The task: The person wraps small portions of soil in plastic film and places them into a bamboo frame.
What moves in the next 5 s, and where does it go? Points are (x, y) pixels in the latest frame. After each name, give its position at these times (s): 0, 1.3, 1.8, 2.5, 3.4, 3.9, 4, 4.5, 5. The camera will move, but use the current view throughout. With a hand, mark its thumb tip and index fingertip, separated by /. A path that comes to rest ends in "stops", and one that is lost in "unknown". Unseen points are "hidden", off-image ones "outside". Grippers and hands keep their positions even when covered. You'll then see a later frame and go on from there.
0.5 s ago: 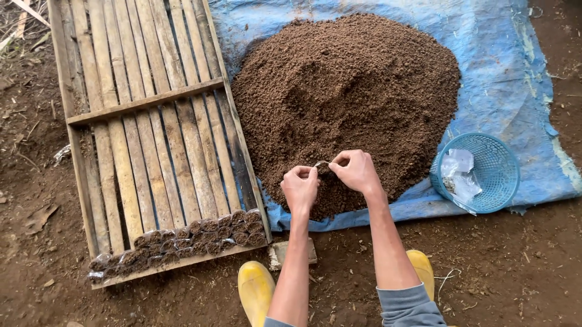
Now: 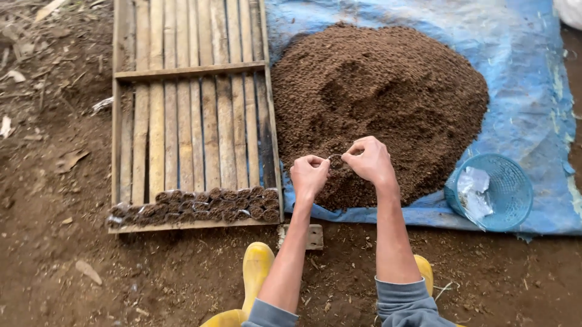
small soil-filled plastic wrap: (336, 163) (144, 191) (145, 199) (160, 199) (157, 199) stops
left hand: (326, 164)/(329, 165) (117, 195)/(126, 194) (121, 202)/(126, 202) (137, 202)/(142, 201) (129, 202)/(143, 197) (136, 184)/(145, 179) (147, 177)/(160, 172) (268, 154)/(274, 154) (358, 177)/(364, 175)
right hand: (345, 157)/(345, 158) (133, 191)/(137, 192) (136, 199)/(135, 200) (148, 199)/(152, 199) (143, 197)/(141, 198) (157, 169)/(151, 167) (165, 160)/(160, 158) (281, 137)/(277, 138) (399, 157)/(395, 152)

